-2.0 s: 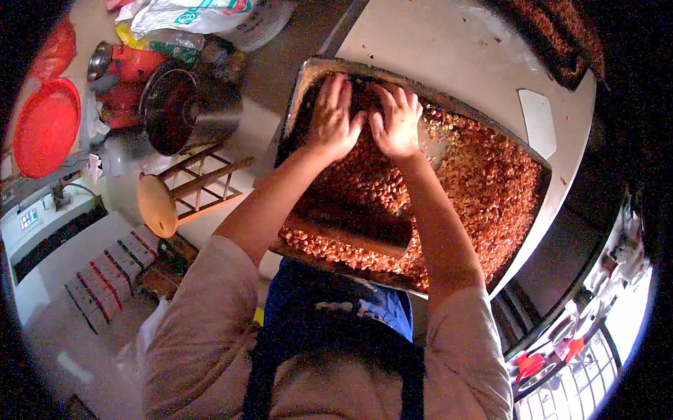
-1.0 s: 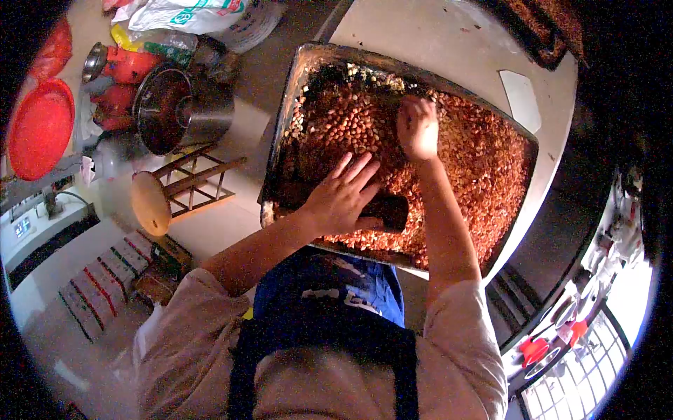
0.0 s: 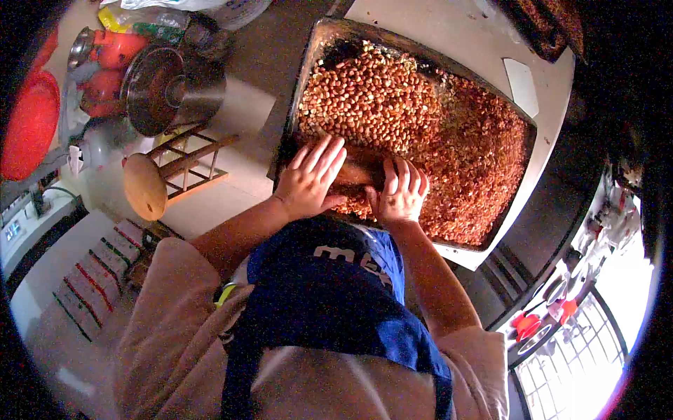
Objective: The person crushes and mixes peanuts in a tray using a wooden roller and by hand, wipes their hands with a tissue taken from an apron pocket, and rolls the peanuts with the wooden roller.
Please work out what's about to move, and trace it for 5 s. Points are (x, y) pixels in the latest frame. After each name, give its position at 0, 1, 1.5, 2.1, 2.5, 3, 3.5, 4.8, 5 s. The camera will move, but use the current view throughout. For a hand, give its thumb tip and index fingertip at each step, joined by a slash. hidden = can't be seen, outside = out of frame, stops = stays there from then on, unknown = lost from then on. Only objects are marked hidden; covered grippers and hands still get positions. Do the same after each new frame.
dark wooden roller: (355, 172) (369, 96) (360, 136) (361, 122) (348, 171) (361, 131) (357, 171) (371, 126) (368, 137)
pile of roasted peanuts: (408, 141) (408, 141) (408, 141) (408, 141) (408, 141) (408, 141) (423, 144) (417, 142) (417, 142)
left hand: (347, 197)/(341, 147) (360, 110)/(363, 61) (347, 159)/(342, 110) (342, 140)/(347, 93) (335, 202)/(325, 161) (346, 156)/(351, 109) (344, 186)/(361, 148) (376, 142)/(371, 86) (344, 153)/(370, 113)
right hand: (366, 184)/(388, 158) (377, 99)/(404, 67) (380, 153)/(394, 125) (375, 147)/(390, 104) (371, 192)/(376, 159) (385, 122)/(399, 101) (393, 123)/(397, 108) (383, 129)/(407, 101) (391, 163)/(397, 116)

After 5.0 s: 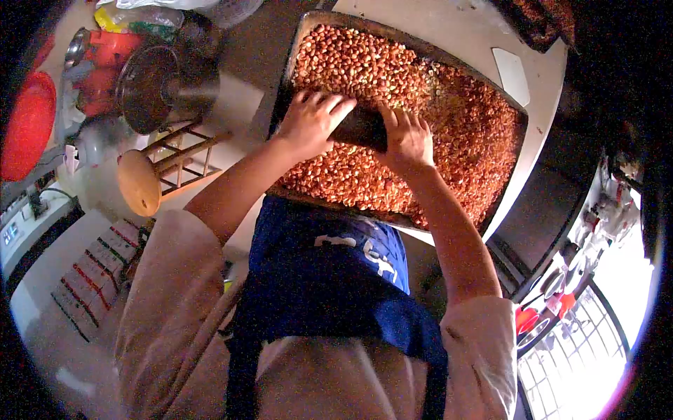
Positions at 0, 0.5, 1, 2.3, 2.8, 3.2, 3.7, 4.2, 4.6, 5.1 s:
dark wooden roller: (355, 125) (353, 133) (353, 110) (361, 86) (348, 129) (364, 45) (380, 75) (357, 138) stops
pile of roasted peanuts: (402, 130) (402, 130) (402, 130) (402, 130) (402, 130) (402, 130) (402, 130) (406, 125) (408, 113) (402, 115)
left hand: (332, 141)/(355, 100) (355, 140)/(340, 86) (331, 130)/(351, 86) (363, 116)/(349, 57) (327, 153)/(328, 120) (349, 18)/outside (390, 85)/(377, 28) (331, 154)/(343, 111) (346, 38)/(335, 19) (348, 44)/(322, 20)
right hand: (379, 150)/(384, 103) (368, 121)/(396, 106) (372, 134)/(379, 89) (368, 103)/(395, 69) (366, 154)/(375, 120) (380, 23)/outside (395, 68)/(426, 49) (429, 62)/(438, 64) (377, 56)/(398, 44) (376, 55)/(386, 42)

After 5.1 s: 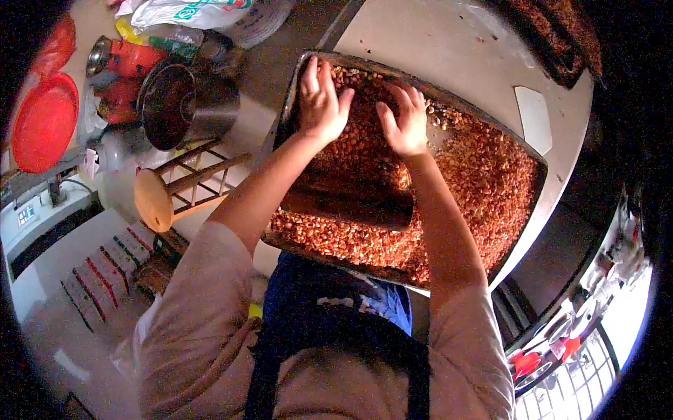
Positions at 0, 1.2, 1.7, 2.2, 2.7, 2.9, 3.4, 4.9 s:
dark wooden roller: (345, 205) (350, 206) (360, 170) (364, 146) (364, 140) (368, 120) (370, 119) (358, 152)
pile of roasted peanuts: (404, 172) (401, 199) stops
left hand: (351, 89)/(322, 61) (352, 203)/(353, 156) (337, 184)/(358, 132) (361, 148)/(356, 96) (356, 161)/(347, 104) (366, 126)/(352, 75) (353, 131)/(364, 82) (340, 166)/(347, 119)
right hand: (379, 104)/(392, 87) (369, 192)/(374, 164) (381, 192)/(399, 141) (379, 152)/(405, 122) (377, 158)/(406, 125) (386, 119)/(418, 100) (386, 152)/(409, 105) (378, 171)/(394, 127)

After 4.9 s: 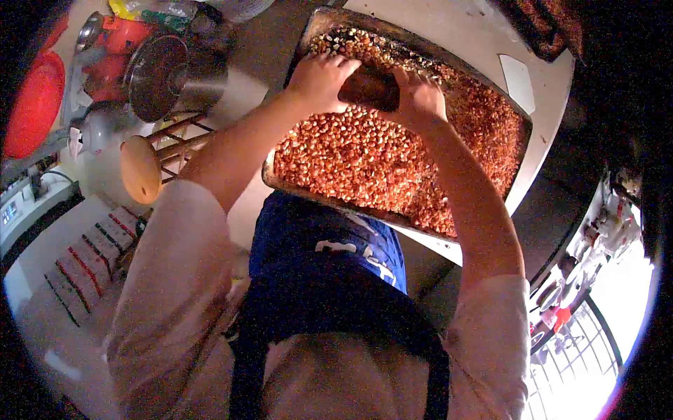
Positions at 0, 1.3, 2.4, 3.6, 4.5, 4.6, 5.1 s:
dark wooden roller: (367, 89) (362, 106) (359, 97) (363, 85) (375, 42) (372, 64) (371, 58)
left hand: (348, 105)/(356, 63) (366, 95)/(349, 44) (353, 103)/(338, 52) (340, 99)/(352, 58) (371, 27)/outside (369, 66)/(354, 16) (374, 56)/(353, 4)
right hand: (382, 112)/(396, 74) (378, 96)/(403, 79) (375, 96)/(395, 79) (385, 116)/(391, 71) (390, 25)/(417, 14) (380, 67)/(414, 42) (381, 52)/(415, 32)

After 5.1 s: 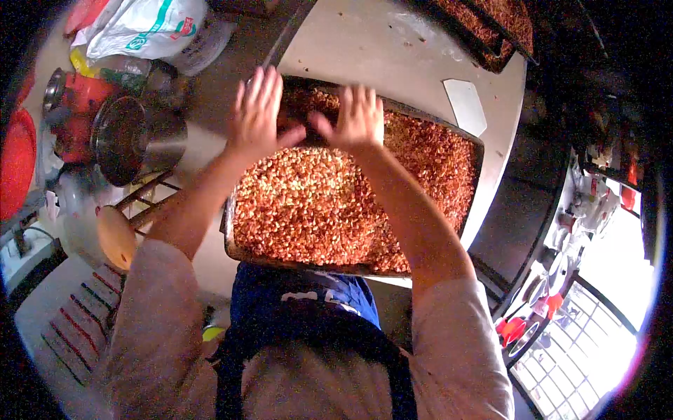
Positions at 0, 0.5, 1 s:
dark wooden roller: (305, 127) (298, 193) (308, 145)
left hand: (306, 127)/(279, 74) (278, 213)/(279, 177) (304, 132)/(282, 85)
right hand: (315, 116)/(348, 86) (320, 210)/(326, 178) (329, 115)/(348, 104)

